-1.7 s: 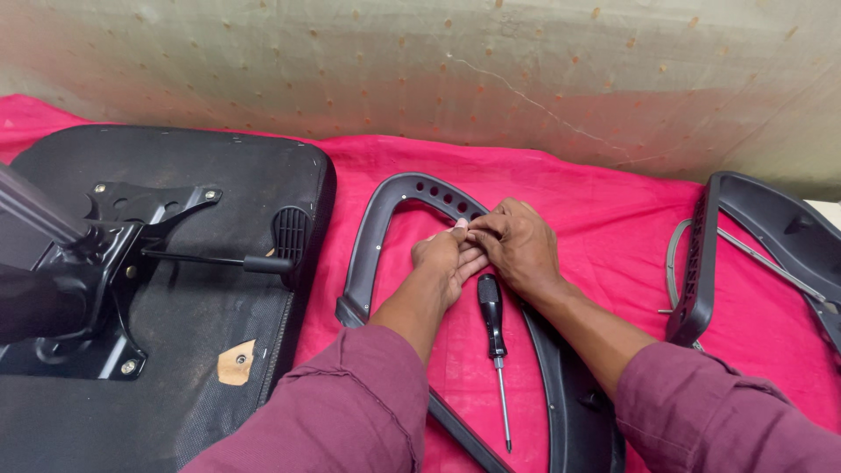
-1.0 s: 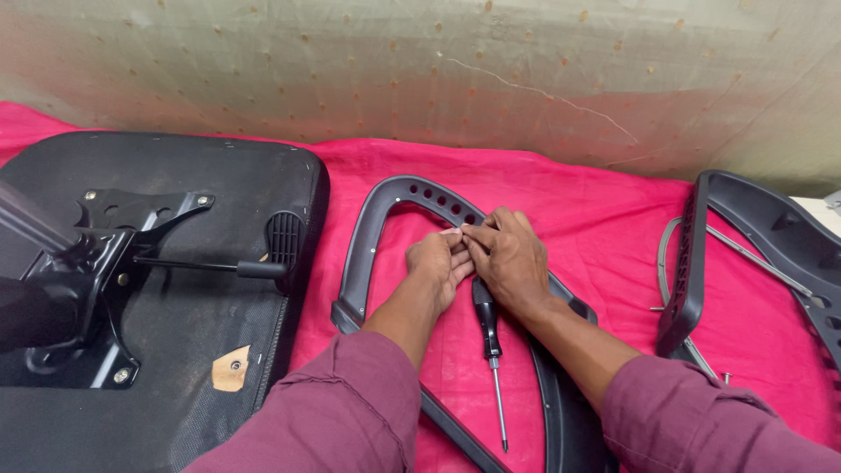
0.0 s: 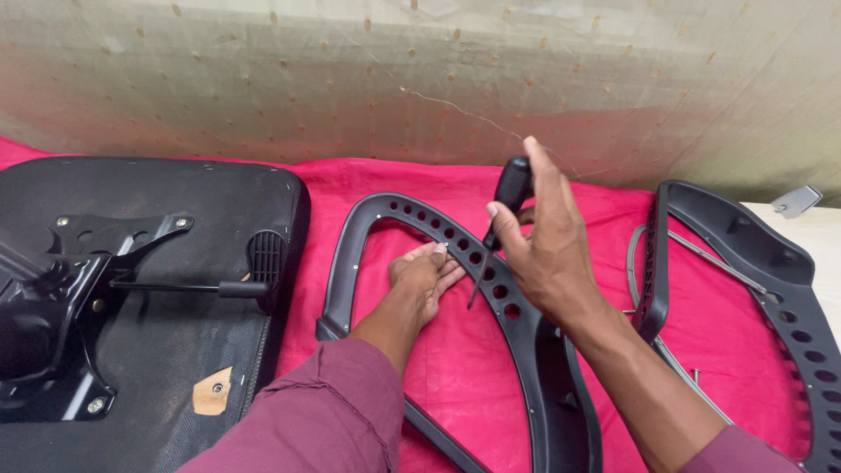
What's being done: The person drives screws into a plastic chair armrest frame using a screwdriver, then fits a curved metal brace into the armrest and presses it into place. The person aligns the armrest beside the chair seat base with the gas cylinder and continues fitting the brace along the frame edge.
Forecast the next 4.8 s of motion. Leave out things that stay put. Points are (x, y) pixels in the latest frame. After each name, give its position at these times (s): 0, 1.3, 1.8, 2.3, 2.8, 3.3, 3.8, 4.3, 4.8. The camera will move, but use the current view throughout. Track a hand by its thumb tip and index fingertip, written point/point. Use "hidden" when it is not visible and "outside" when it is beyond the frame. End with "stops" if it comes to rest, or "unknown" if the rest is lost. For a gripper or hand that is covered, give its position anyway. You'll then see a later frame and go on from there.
black-handled screwdriver: (499, 226) (485, 204) (485, 207) (485, 213) (482, 224) (473, 232) (471, 228) (479, 221) (472, 216)
black plastic armrest frame with holes: (523, 313) (524, 319) (523, 318) (523, 319) (520, 322) (519, 330) (520, 322) stops
right hand: (493, 210)/(531, 143) (479, 194)/(521, 147) (474, 196)/(527, 153) (471, 204)/(505, 148) (474, 226)/(496, 186) (471, 236)/(483, 190) (471, 221)/(477, 179) (476, 216)/(482, 172) (467, 203)/(485, 171)

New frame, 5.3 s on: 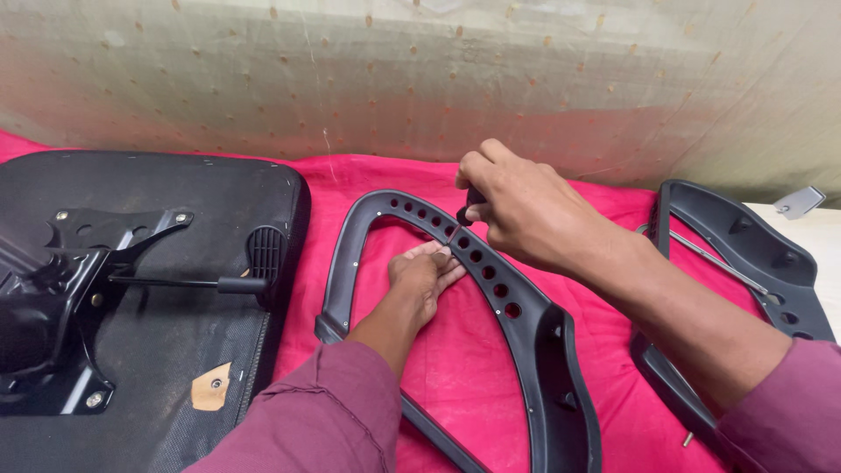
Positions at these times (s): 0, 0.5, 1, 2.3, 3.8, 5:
black-handled screwdriver: (468, 213) (454, 213) (454, 211) (443, 212) (466, 203) (454, 214)
right hand: (461, 211)/(465, 182) (445, 217)/(430, 181) (453, 208)/(432, 169) (433, 219)/(424, 183) (453, 171)/(469, 150) (453, 224)/(441, 192)

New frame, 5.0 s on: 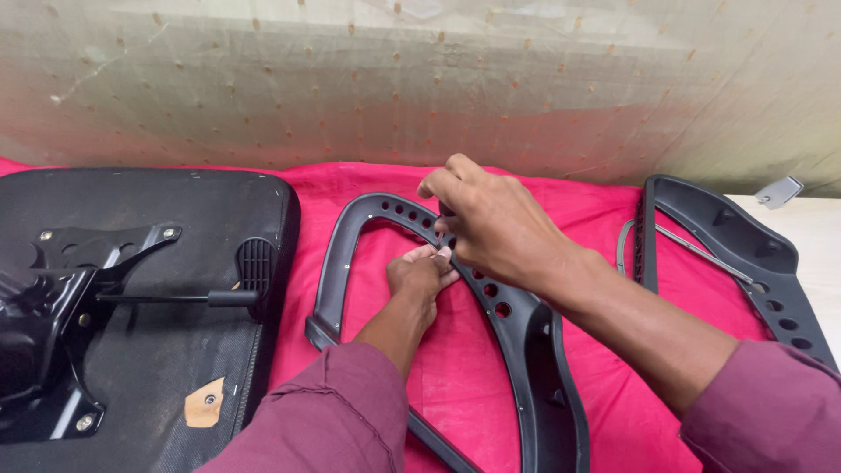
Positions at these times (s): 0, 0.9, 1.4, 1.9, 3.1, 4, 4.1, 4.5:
black-handled screwdriver: (445, 217) (458, 207) (478, 217) (620, 279) (580, 318) (576, 320) (583, 315) (589, 279)
left hand: (446, 250)/(449, 249) (448, 250)/(451, 250) (448, 255)/(453, 260) (500, 339)/(496, 353) (492, 314)/(499, 310) (498, 317)/(499, 316) (499, 318)/(499, 316) (500, 319)/(506, 319)
right hand: (444, 227)/(432, 195) (445, 188)/(466, 158) (475, 206)/(501, 176) (626, 269)/(661, 266) (544, 358)/(545, 362) (576, 351)/(595, 324) (586, 341)/(602, 318) (588, 289)/(630, 268)

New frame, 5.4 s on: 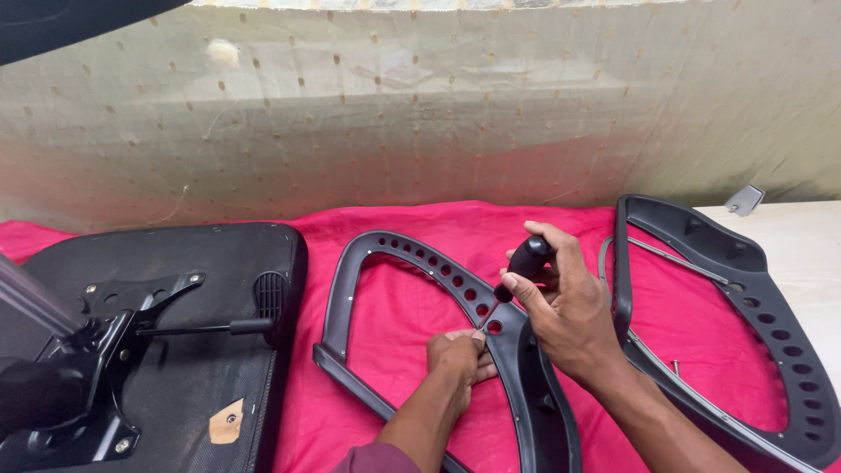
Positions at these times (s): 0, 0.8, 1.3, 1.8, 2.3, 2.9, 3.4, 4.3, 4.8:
black-handled screwdriver: (509, 285) (490, 284) (485, 284) (484, 279) (481, 279) (482, 282) (481, 278) (492, 281) (495, 287)
left hand: (478, 333)/(489, 335) (487, 334)/(488, 334) (479, 332)/(485, 334) (488, 339)/(489, 336) (490, 338)/(485, 343) (492, 342)/(488, 339) (493, 343)/(496, 342) (492, 342)/(494, 340) (486, 337)/(490, 340)
right hand: (510, 276)/(530, 226) (476, 280)/(478, 221) (482, 271)/(473, 216) (485, 264)/(474, 215) (475, 254)/(470, 219) (475, 262)/(470, 218) (476, 248)/(471, 210) (467, 261)/(481, 222) (486, 266)/(492, 235)

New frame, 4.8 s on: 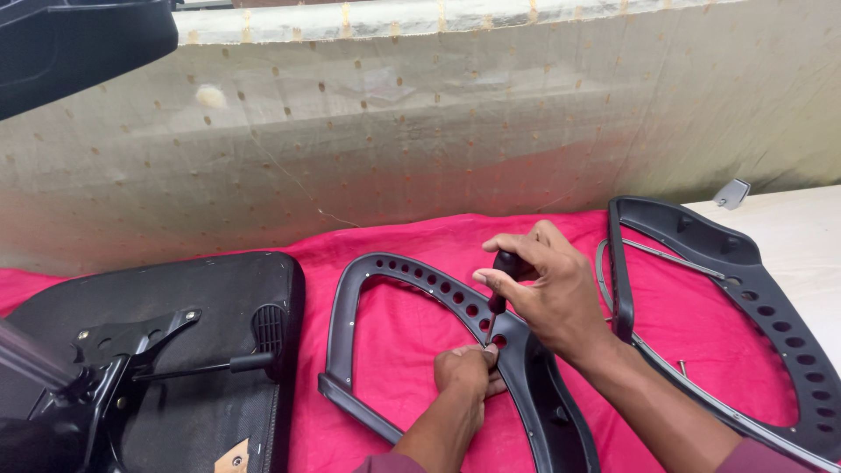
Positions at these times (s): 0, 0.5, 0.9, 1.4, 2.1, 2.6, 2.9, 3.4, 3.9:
black-handled screwdriver: (498, 300) (487, 298) (485, 297) (488, 296) (475, 295) (487, 301) stops
right hand: (487, 279)/(490, 247) (473, 276)/(475, 239) (478, 264)/(468, 229) (482, 268)/(477, 227) (468, 256)/(459, 216) (468, 268)/(468, 237) (479, 276)/(472, 240) stops

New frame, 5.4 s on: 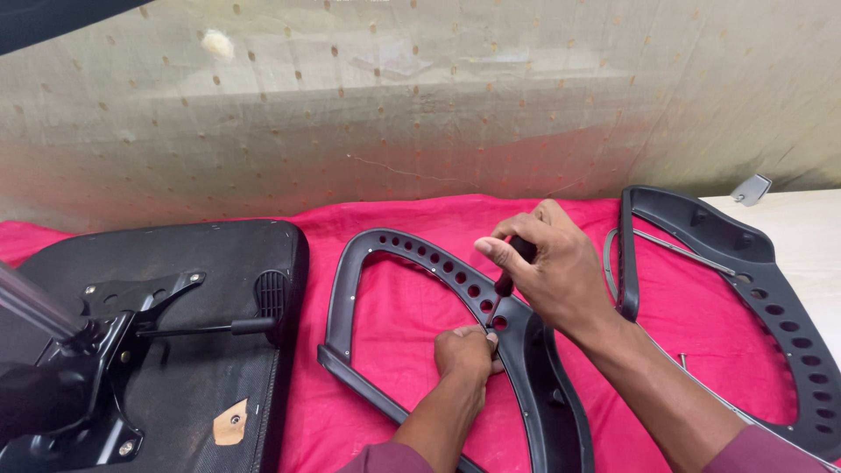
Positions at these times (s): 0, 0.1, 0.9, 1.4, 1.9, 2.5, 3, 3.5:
black-handled screwdriver: (506, 281) (509, 281) (612, 371) (616, 419) (606, 364) (584, 275) (570, 322) (564, 328)
black plastic armrest frame with holes: (511, 331) (510, 331) (505, 326) (489, 293) stops
left hand: (488, 334)/(494, 337) (488, 334)/(495, 336) (479, 322)/(485, 323) (472, 301)/(480, 303) (512, 338)/(519, 349) (512, 346)/(522, 355) stops
right hand: (482, 250)/(495, 240) (493, 252)/(493, 233) (581, 287)/(583, 289) (549, 363)/(573, 381) (567, 314)/(566, 289) (586, 261)/(630, 220) (573, 311)/(615, 271) (564, 318)/(597, 274)

